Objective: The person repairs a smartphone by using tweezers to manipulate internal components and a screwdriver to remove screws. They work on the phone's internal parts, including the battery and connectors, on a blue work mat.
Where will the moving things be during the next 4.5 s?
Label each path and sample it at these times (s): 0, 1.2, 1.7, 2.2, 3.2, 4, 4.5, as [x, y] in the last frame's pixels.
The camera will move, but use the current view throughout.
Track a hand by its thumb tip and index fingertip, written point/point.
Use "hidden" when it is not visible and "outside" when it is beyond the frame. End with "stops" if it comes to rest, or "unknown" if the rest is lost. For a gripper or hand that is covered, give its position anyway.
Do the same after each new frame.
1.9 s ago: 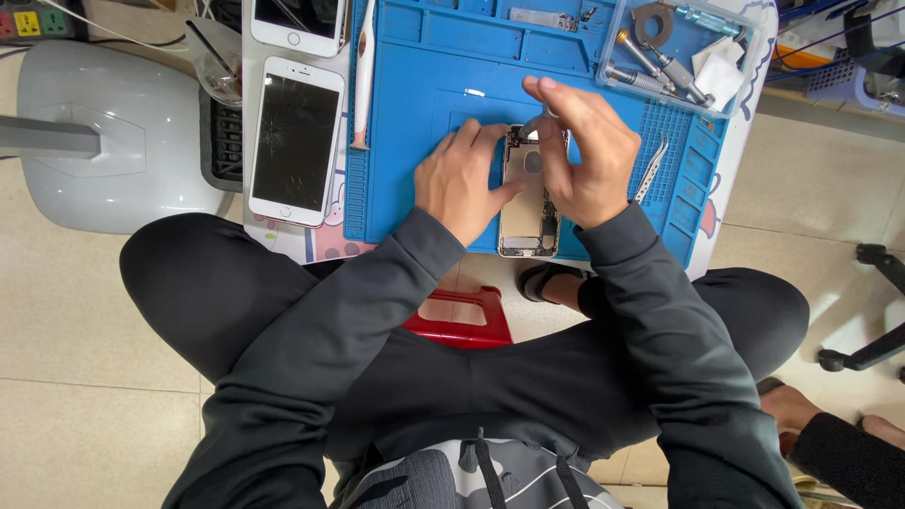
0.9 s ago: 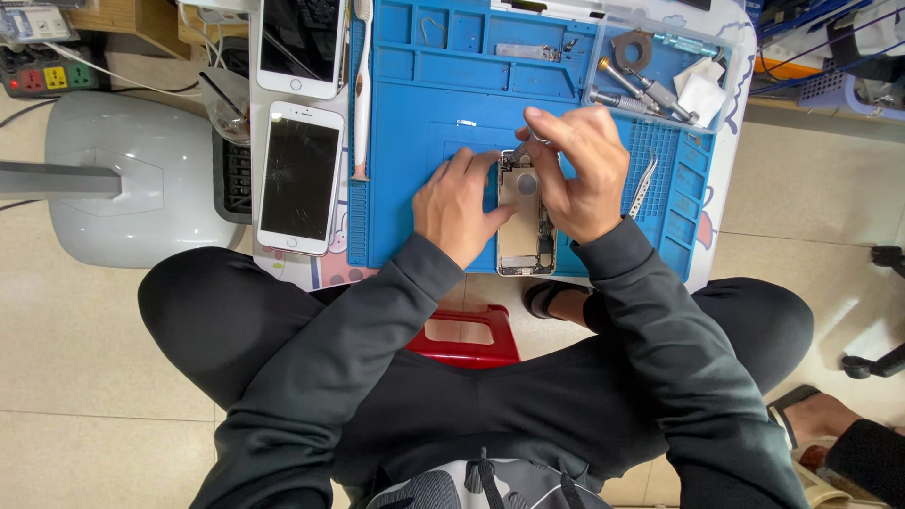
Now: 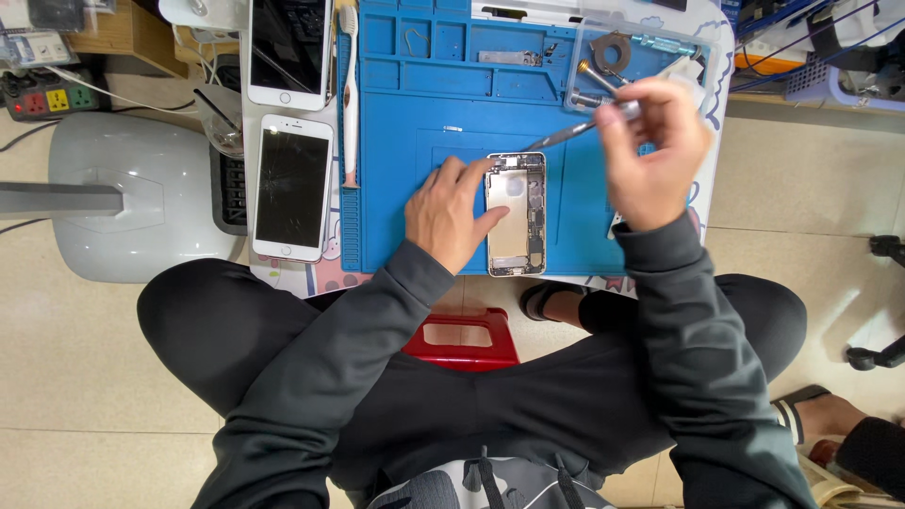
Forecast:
silver precision screwdriver: [580, 129] [679, 80] [671, 78] stops
curved metal tweezers: [624, 192] [624, 192] [624, 192] [600, 163] [492, 140] [571, 189] [551, 195]
small silver metal bracket: [452, 129] [452, 129] [452, 129] [452, 129] [453, 133] [526, 174] [513, 170]
left hand: [503, 211]/[488, 163] [477, 200]/[488, 178] [502, 213]/[501, 178] [507, 217]/[502, 177] [511, 220]/[499, 186] [516, 177]/[520, 166] [513, 168]/[525, 166]
right hand: [605, 104]/[621, 97] [685, 99]/[705, 80] [633, 191]/[653, 188] [589, 166]/[598, 146] [495, 144]/[487, 137] [547, 183]/[544, 179] [529, 188]/[529, 178]

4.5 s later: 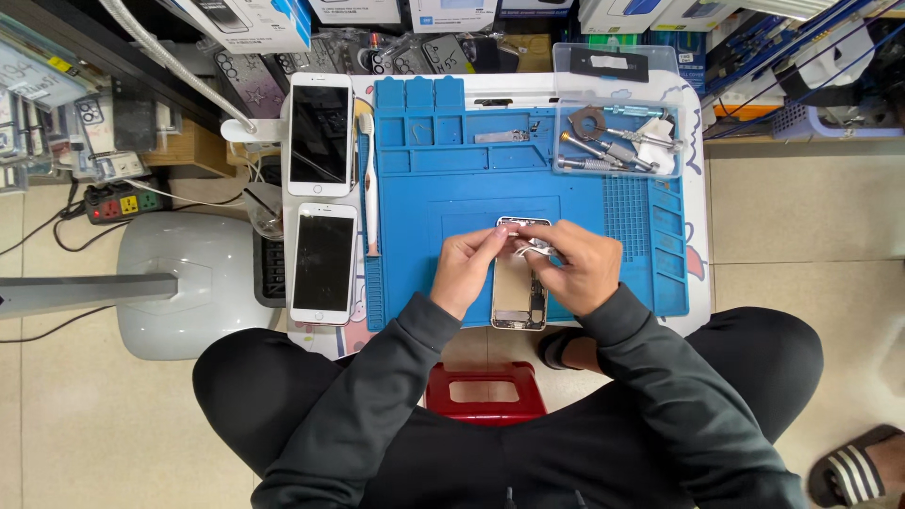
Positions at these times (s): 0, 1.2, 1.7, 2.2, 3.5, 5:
curved metal tweezers: [544, 247] [543, 246] [540, 225] stops
left hand: [511, 227]/[522, 224] [508, 242]/[509, 234] [503, 261]/[491, 238] [507, 266]/[506, 243] [508, 269]/[505, 236] [509, 267]/[506, 236]

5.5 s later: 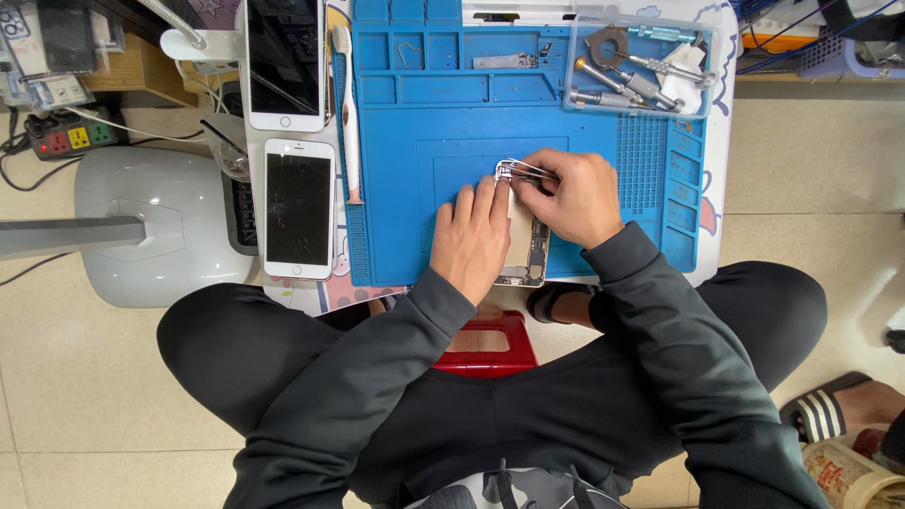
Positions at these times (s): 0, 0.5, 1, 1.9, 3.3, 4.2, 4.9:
curved metal tweezers: [537, 171] [548, 155] [628, 150] [617, 147] [605, 201] [587, 212] [597, 236]
left hand: [507, 219]/[506, 183] [508, 216]/[504, 184] [438, 141]/[435, 146] [432, 132]/[439, 153] [516, 175]/[527, 182] [521, 179]/[534, 180] [522, 178]/[531, 175]
right hand: [525, 181]/[518, 171] [539, 161]/[548, 123] [604, 147]/[603, 136] [594, 155]/[595, 152] [567, 188]/[576, 186] [556, 197]/[549, 197] [560, 199]/[549, 206]

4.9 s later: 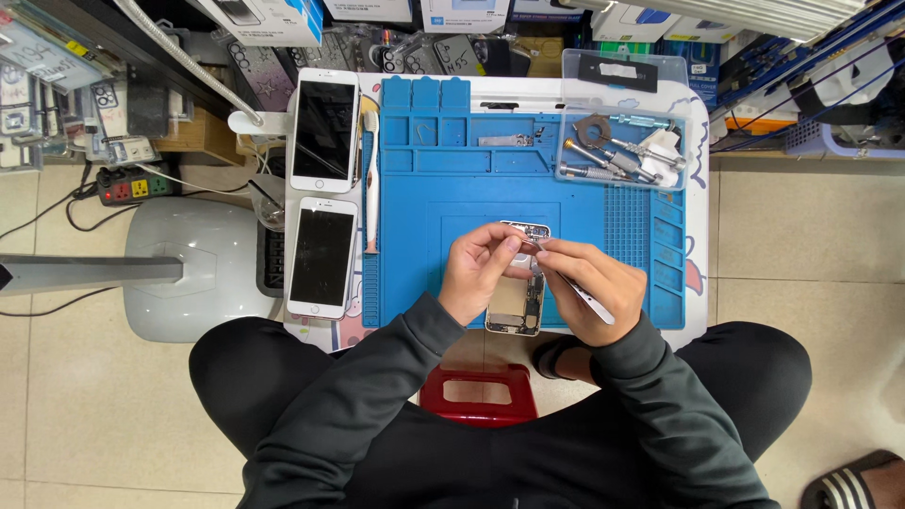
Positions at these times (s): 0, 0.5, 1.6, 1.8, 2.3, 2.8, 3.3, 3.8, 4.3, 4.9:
curved metal tweezers: [577, 290] [574, 294] [561, 257] [559, 256] [556, 259] [548, 256] [546, 257] [551, 253] stops
right hand: [546, 257]/[535, 262] [543, 258]/[531, 263] [531, 239]/[523, 236] [530, 239]/[522, 236] [527, 244]/[519, 241] [523, 247]/[514, 242] [523, 246]/[513, 243] [526, 244]/[518, 242] stops

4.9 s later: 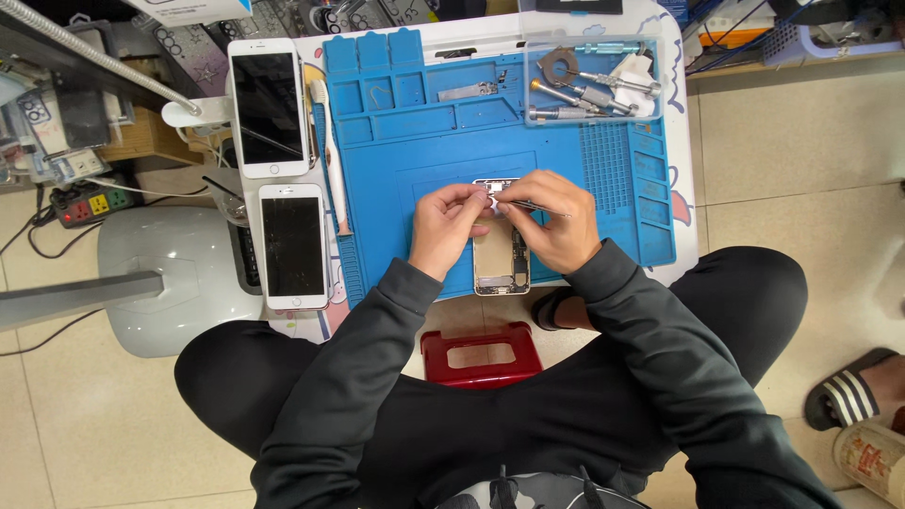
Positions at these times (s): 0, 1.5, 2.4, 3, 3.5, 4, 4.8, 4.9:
curved metal tweezers: [534, 206] [552, 176] [578, 171] [564, 174] [566, 166] [600, 163] [559, 216] [560, 219]
left hand: [486, 197]/[489, 192] [484, 192]/[484, 192] [456, 202]/[462, 198] [476, 208]/[473, 203] [473, 200]/[470, 197] [482, 196]/[477, 188] [489, 205]/[487, 190] [488, 204]/[488, 191]
right hand: [504, 197]/[494, 200] [533, 183]/[536, 175] [553, 179]/[549, 172] [547, 181]/[546, 175] [550, 171]/[549, 169] [583, 158]/[559, 169] [517, 202]/[518, 200] [517, 206]/[517, 203]

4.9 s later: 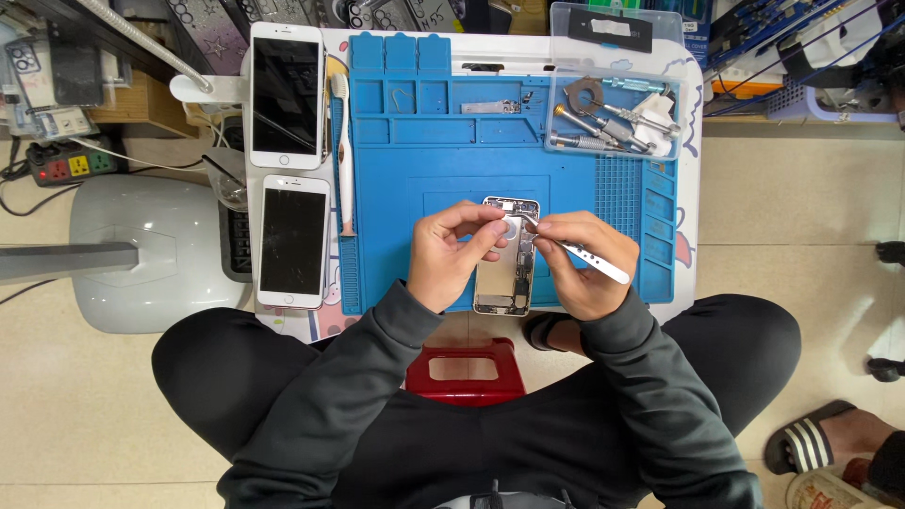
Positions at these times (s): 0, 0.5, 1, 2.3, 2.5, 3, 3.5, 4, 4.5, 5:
opened smartphone housing: [506, 256] [506, 256] [506, 256] [506, 256] [506, 256] [506, 256] [506, 256] [504, 255] [466, 238] [449, 222]
curved metal tweezers: [580, 253] [569, 261] [569, 268] [567, 268] [566, 268] [561, 261] [550, 226] [562, 208] stops
tiny metal phone part: [512, 213] [510, 217] [513, 216] [514, 221] [513, 217] [512, 216] [505, 209] [511, 201] stops
left hand: [504, 226]/[504, 212] [500, 224]/[504, 209] [502, 225]/[504, 211] [506, 227]/[507, 213] [504, 225]/[505, 211] [502, 222]/[504, 210] [495, 215]/[485, 192] [481, 252]/[473, 244] [448, 212]/[450, 212] [495, 249]/[496, 225]
right hand: [537, 233]/[538, 230] [524, 236]/[522, 235] [527, 239]/[521, 239] [526, 238]/[516, 242] [525, 240]/[517, 241] [522, 234]/[512, 234] [519, 211]/[512, 209] [532, 199]/[526, 195] [541, 199]/[538, 197] [531, 200]/[530, 196]

